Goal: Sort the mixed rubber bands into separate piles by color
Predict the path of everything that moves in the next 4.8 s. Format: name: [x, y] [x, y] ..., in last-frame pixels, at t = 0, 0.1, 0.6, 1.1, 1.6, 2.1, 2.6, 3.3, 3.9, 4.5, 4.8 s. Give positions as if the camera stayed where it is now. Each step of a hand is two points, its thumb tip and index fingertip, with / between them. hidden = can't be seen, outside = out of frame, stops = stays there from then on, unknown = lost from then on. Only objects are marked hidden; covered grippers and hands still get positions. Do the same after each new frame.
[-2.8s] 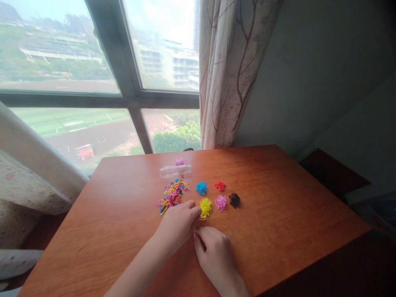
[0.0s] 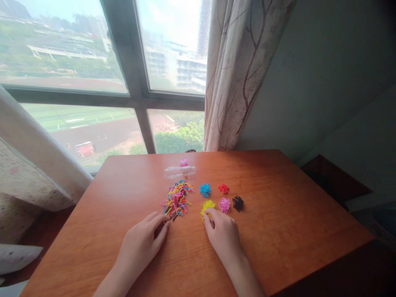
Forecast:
right hand: [209, 214]/[205, 219] [209, 213]/[205, 219] [202, 229]/[198, 236] [198, 235]/[196, 244] [197, 237]/[195, 244] [197, 236]/[195, 244] [197, 236]/[196, 244] [191, 228]/[187, 234] [184, 229]/[179, 223] [180, 225]/[176, 225] [181, 227]/[178, 228]

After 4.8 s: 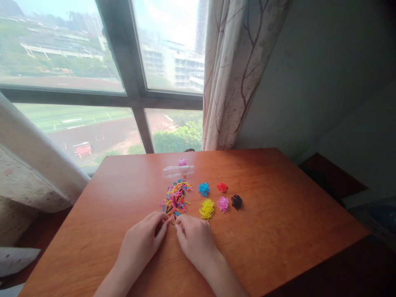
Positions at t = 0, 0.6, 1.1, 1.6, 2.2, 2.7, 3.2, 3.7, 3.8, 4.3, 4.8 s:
black rubber band: [175, 223] [246, 201] [240, 204] hidden hidden hidden hidden hidden hidden hidden hidden
pink rubber band: [170, 219] [171, 218] [172, 218] [203, 217] [224, 199] hidden hidden hidden hidden hidden hidden
yellow rubber band: hidden hidden hidden hidden hidden hidden hidden [181, 218] [179, 219] [180, 222] [189, 226]
left hand: [168, 222]/[167, 224] [168, 223]/[168, 224] [168, 225]/[169, 225] [197, 219]/[199, 223] [219, 201]/[218, 203] [179, 206]/[179, 209] [169, 219]/[170, 219] [170, 219]/[172, 219] [170, 220]/[174, 217] [171, 222]/[176, 221] [175, 223]/[181, 220]
right hand: [180, 226]/[177, 228] [249, 204]/[248, 207] [246, 207]/[243, 211] [249, 210]/[246, 209] [248, 210]/[244, 209] [230, 214]/[225, 213] [186, 223]/[185, 220] [185, 220]/[182, 218] [185, 221]/[182, 218] [185, 223]/[181, 222] [196, 229]/[191, 228]

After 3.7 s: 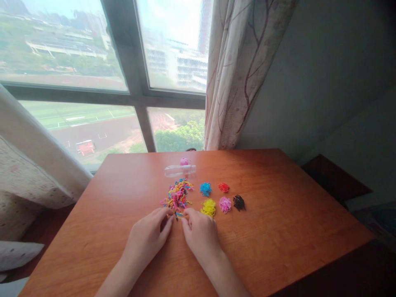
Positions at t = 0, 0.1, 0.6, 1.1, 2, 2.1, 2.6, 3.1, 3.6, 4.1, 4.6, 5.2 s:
yellow rubber band: [182, 217] [180, 218] [181, 221] [191, 226] [208, 216] hidden hidden hidden hidden hidden hidden hidden
blue rubber band: [179, 214] [179, 214] [178, 219] [182, 221] [192, 212] [197, 204] [204, 185] hidden hidden hidden hidden hidden
left hand: [171, 218]/[173, 218] [172, 219]/[175, 216] [172, 221]/[177, 220] [176, 222]/[182, 219] [184, 213]/[185, 215] [190, 204]/[190, 207] [199, 185]/[201, 187] [186, 191]/[187, 191] [173, 213]/[176, 214] [176, 217]/[180, 216] [181, 219]/[184, 217] [180, 219]/[182, 220]
right hand: [186, 220]/[183, 217] [187, 220]/[183, 218] [186, 223]/[182, 221] [197, 229]/[192, 228] [212, 219]/[209, 217] [210, 223]/[206, 221] [208, 234]/[201, 229] [205, 236]/[198, 233] [191, 215]/[188, 213] [190, 213]/[188, 215] [191, 216]/[187, 217] [196, 220]/[193, 223]

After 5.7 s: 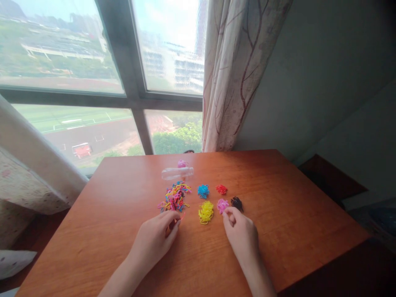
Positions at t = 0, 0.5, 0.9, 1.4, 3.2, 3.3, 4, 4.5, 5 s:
red rubber band: [181, 218] [181, 218] [199, 206] [222, 186] hidden hidden hidden hidden hidden
left hand: [176, 222]/[179, 225] [176, 222]/[179, 226] [193, 209]/[196, 212] [217, 188]/[217, 190] [164, 212]/[167, 212] [164, 213]/[168, 213] [166, 218]/[172, 216] [163, 224]/[162, 229] [159, 229]/[159, 232]
right hand: [226, 213]/[223, 216] [227, 212]/[225, 215] [216, 226]/[213, 231] [213, 230]/[209, 236] [187, 196]/[185, 197] [184, 197]/[182, 196] [183, 218]/[178, 212] [177, 233]/[179, 228] [185, 230]/[181, 233]

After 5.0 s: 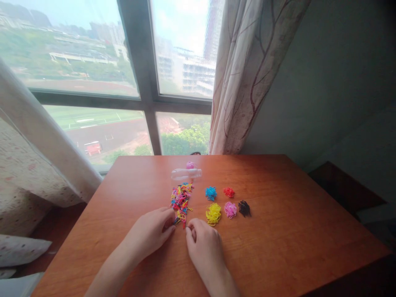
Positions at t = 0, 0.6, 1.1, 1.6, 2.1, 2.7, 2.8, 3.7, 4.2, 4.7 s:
black rubber band: [187, 226] [198, 224] [247, 208] hidden hidden hidden hidden hidden hidden hidden
red rubber band: [184, 225] [184, 225] [184, 225] [184, 225] [183, 230] [191, 233] [194, 230] [231, 188] hidden hidden
left hand: [168, 227]/[168, 229] [171, 223]/[169, 228] [172, 223]/[169, 229] [171, 221]/[168, 227] [179, 233]/[178, 236] [180, 233]/[180, 240] [182, 230]/[182, 238] [223, 188]/[223, 189] [200, 188]/[198, 190] [174, 215]/[174, 214]
right hand: [193, 229]/[188, 232] [205, 227]/[201, 232] [251, 209]/[249, 211] [242, 212]/[241, 212] [211, 231]/[206, 232] [210, 240]/[205, 246] [210, 241]/[206, 247] [211, 252]/[204, 259] [209, 249]/[203, 252] [196, 230]/[192, 230]

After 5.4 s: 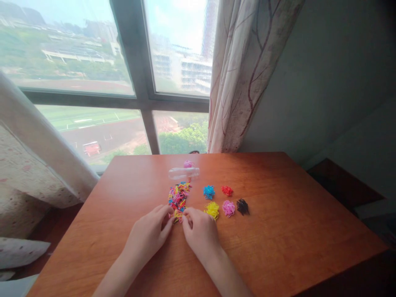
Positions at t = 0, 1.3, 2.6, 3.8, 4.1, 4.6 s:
yellow rubber band: [180, 215] [199, 212] [212, 221] hidden hidden hidden
yellow rubber band: hidden [175, 218] [185, 223] [207, 205] hidden hidden
left hand: [172, 218]/[174, 219] [170, 220]/[174, 220] [182, 223]/[181, 228] [199, 207]/[202, 210] [179, 206]/[180, 208] [167, 219]/[168, 221]
right hand: [187, 217]/[183, 216] [206, 214]/[202, 215] [218, 224]/[213, 225] [217, 232]/[210, 232] [213, 231]/[208, 233] [186, 232]/[185, 229]

